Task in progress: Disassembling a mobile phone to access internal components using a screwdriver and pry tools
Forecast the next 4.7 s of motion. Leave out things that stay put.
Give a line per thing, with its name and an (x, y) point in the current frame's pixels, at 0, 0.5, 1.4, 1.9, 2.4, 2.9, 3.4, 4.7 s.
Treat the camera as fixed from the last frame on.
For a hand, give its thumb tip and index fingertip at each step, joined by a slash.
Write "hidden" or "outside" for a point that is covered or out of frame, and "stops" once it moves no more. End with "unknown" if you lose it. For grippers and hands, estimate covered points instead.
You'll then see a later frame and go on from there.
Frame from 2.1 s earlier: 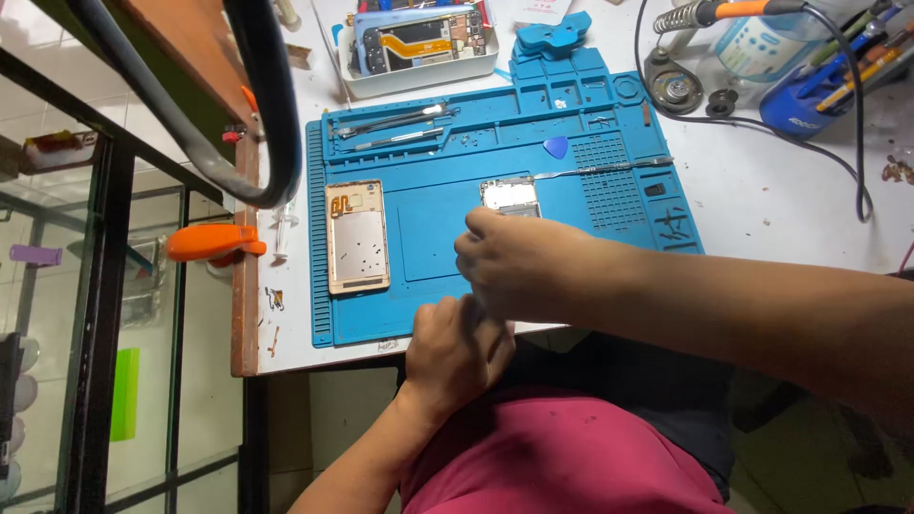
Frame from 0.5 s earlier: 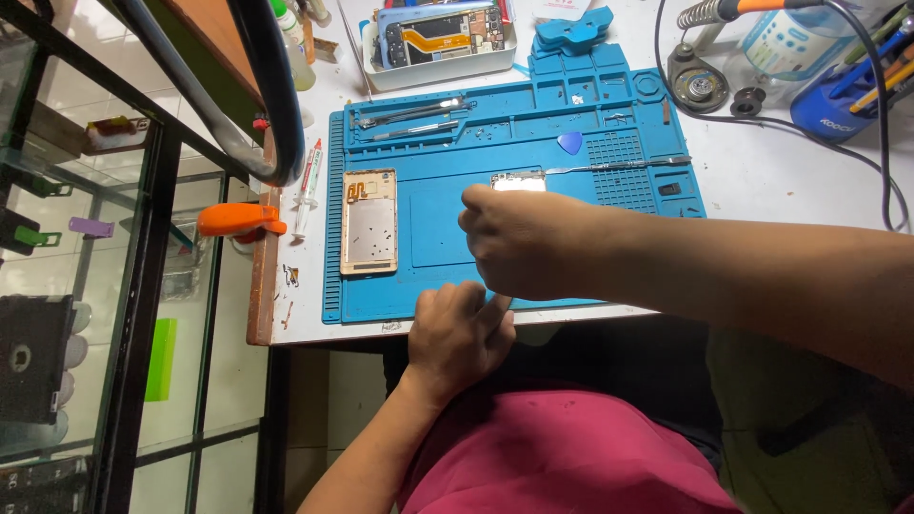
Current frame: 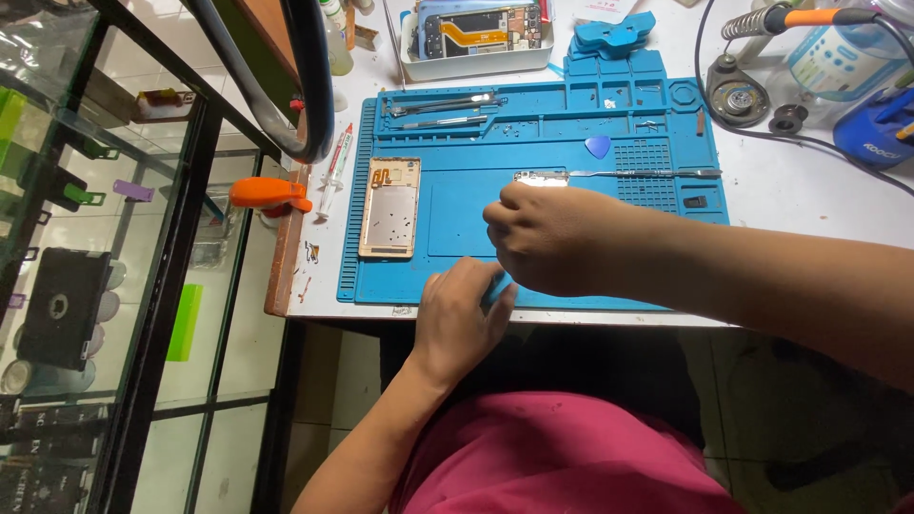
left hand: (516, 287)/(503, 277) (497, 283)/(491, 296) (510, 271)/(492, 296) (517, 276)/(513, 272) (518, 270)/(517, 268) (516, 272)/(509, 270) stops
right hand: (534, 239)/(536, 236) (522, 254)/(538, 262) (520, 265)/(528, 260) (540, 238)/(539, 245) (619, 212)/(616, 201) (626, 217)/(622, 197) stops

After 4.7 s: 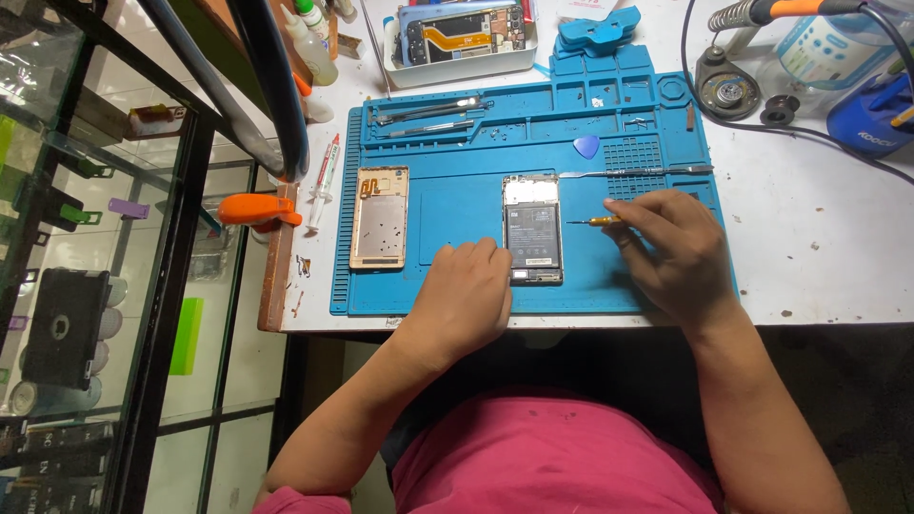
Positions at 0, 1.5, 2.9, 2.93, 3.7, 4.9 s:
left hand: (496, 283)/(496, 279) (504, 271)/(502, 274) (497, 273)/(505, 273) (497, 273)/(505, 273) (507, 274)/(502, 283) (380, 221)/(377, 220)

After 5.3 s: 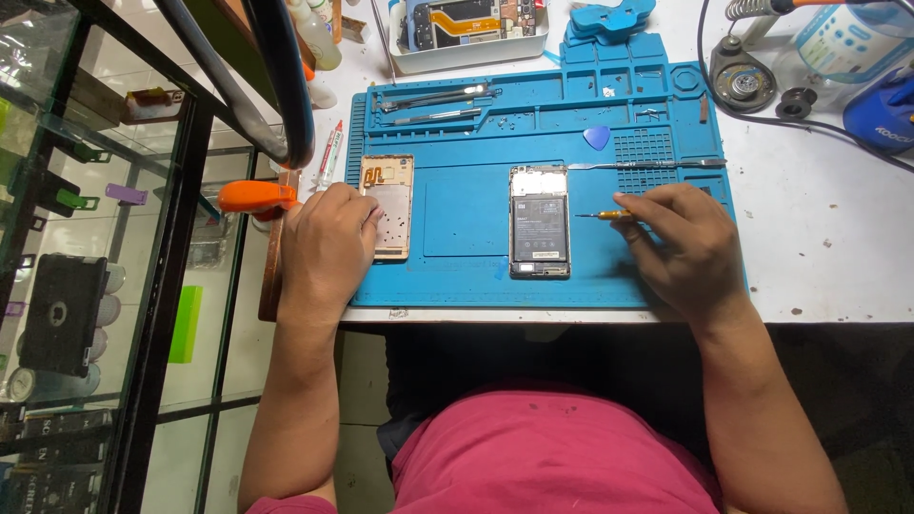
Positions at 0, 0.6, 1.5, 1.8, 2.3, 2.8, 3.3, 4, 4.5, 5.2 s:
opened phone with black battery: (540, 221) (540, 221) (540, 220) (541, 216) (539, 184) (537, 206) (536, 207) (522, 198) stops
gold precision screwdriver: (617, 216) (621, 258) (626, 202) (589, 198) (573, 158) (577, 151) (558, 160) stops
flat metal pry tool: (647, 164) (647, 164) (647, 164) (647, 164) (647, 164) (647, 164) (647, 164) (608, 117) (572, 161) (568, 169)
left hand: (380, 210)/(377, 209) (496, 243)/(488, 228) (526, 256)/(510, 219) (525, 253)/(512, 220) (526, 187)/(527, 179) (527, 202)/(530, 196) (522, 200)/(534, 173) (508, 185)/(514, 163) (513, 186)/(515, 167) (512, 197)/(517, 172)
right hand: (619, 216)/(615, 201) (604, 222)/(603, 215) (598, 200)/(567, 202) (560, 210)/(560, 219) (565, 185)/(564, 179) (608, 173)/(612, 164) (598, 134)/(591, 112) (629, 123)/(621, 118) (591, 174)/(583, 167) (588, 175)/(579, 176)

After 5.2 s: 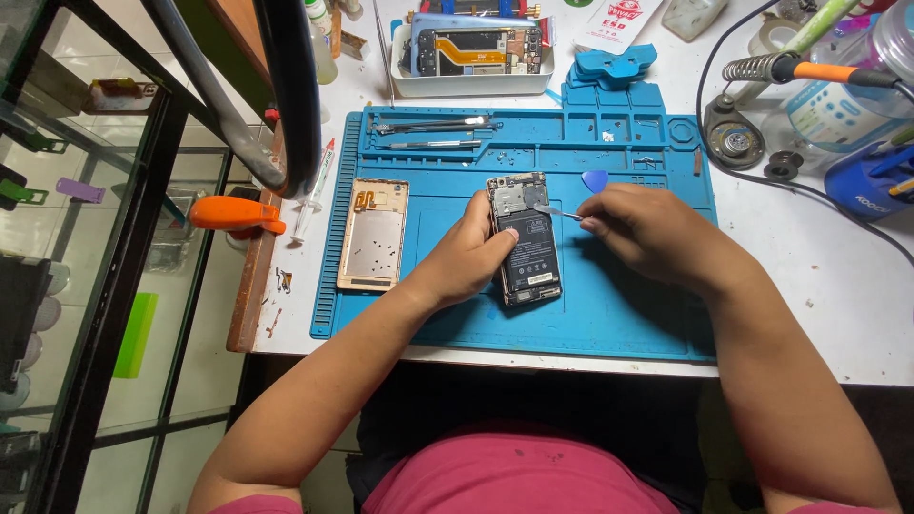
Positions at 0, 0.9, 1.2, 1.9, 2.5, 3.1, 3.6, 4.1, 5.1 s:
opened phone with black battery: (526, 240) (526, 244) (525, 243) (531, 242) (535, 245) (542, 247) stops
flat metal pry tool: (574, 216) (573, 221) (574, 220) (622, 190) (625, 189) (602, 184) stops
left hand: (514, 238)/(519, 212) (514, 242)/(518, 215) (516, 242)/(519, 214) (522, 238)/(528, 209) (521, 242)/(532, 209) (528, 246)/(535, 214) (543, 260)/(543, 225) (548, 269)/(533, 220) (550, 261)/(535, 211)
right hand: (589, 220)/(579, 220) (592, 224)/(579, 226) (591, 224)/(583, 226) (634, 201)/(631, 189) (637, 203)/(633, 187) (592, 225)/(578, 179) (596, 232)/(600, 207) (587, 230)/(592, 198) (580, 224)/(592, 201)

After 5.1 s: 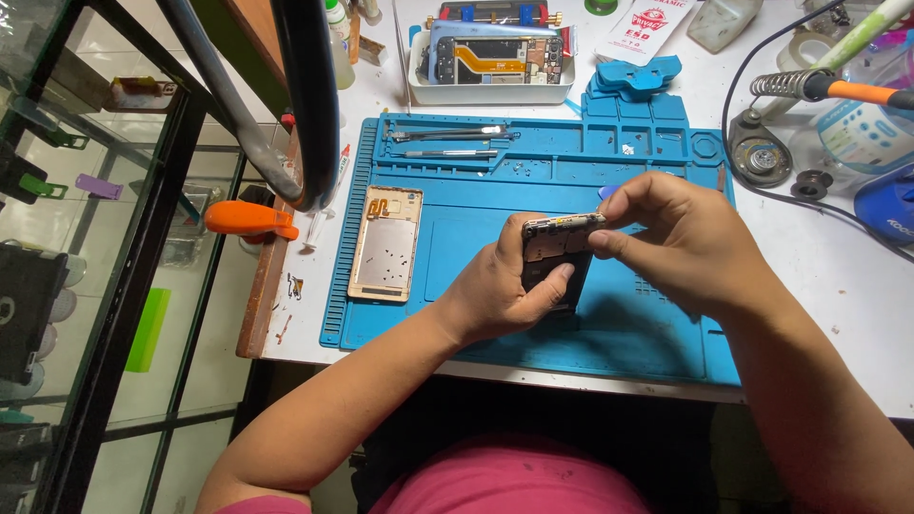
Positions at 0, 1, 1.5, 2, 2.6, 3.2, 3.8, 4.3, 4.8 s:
opened phone with black battery: (557, 261) (555, 268) (554, 280) (551, 280) (574, 277) (568, 269) (571, 244) (584, 253) (588, 235)
left hand: (563, 278)/(549, 227) (563, 278)/(553, 232) (563, 278)/(554, 236) (566, 289)/(528, 222) (575, 303)/(538, 269) (597, 318)/(537, 216) (582, 299)/(593, 178) (591, 305)/(600, 167) (578, 280)/(583, 258)
right hand: (596, 242)/(609, 219) (585, 255)/(610, 221) (589, 258)/(610, 226) (590, 269)/(613, 239) (596, 300)/(620, 276) (597, 286)/(629, 257) (598, 312)/(599, 194) (583, 306)/(580, 212) (572, 289)/(585, 197)

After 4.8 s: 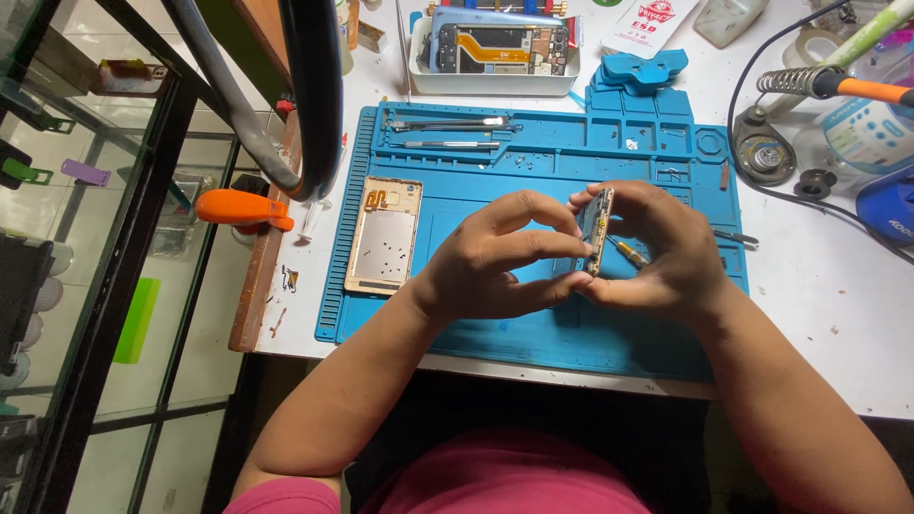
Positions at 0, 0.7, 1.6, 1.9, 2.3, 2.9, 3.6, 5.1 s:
opened phone with black battery: (594, 234) (595, 232) (594, 235) (591, 255) (588, 266) (590, 264) (554, 245) (557, 242)
left hand: (584, 280)/(591, 258) (591, 273)/(600, 257) (595, 276)/(595, 263) (590, 305)/(591, 258) (590, 296)/(591, 240) (586, 254)/(583, 206) (575, 225)/(537, 206) (577, 254)/(585, 182)
right hand: (575, 289)/(592, 195) (571, 280)/(589, 192) (573, 286)/(588, 197) (576, 305)/(589, 208) (575, 314)/(591, 216) (598, 293)/(568, 240) (557, 293)/(566, 165) (585, 255)/(580, 157)

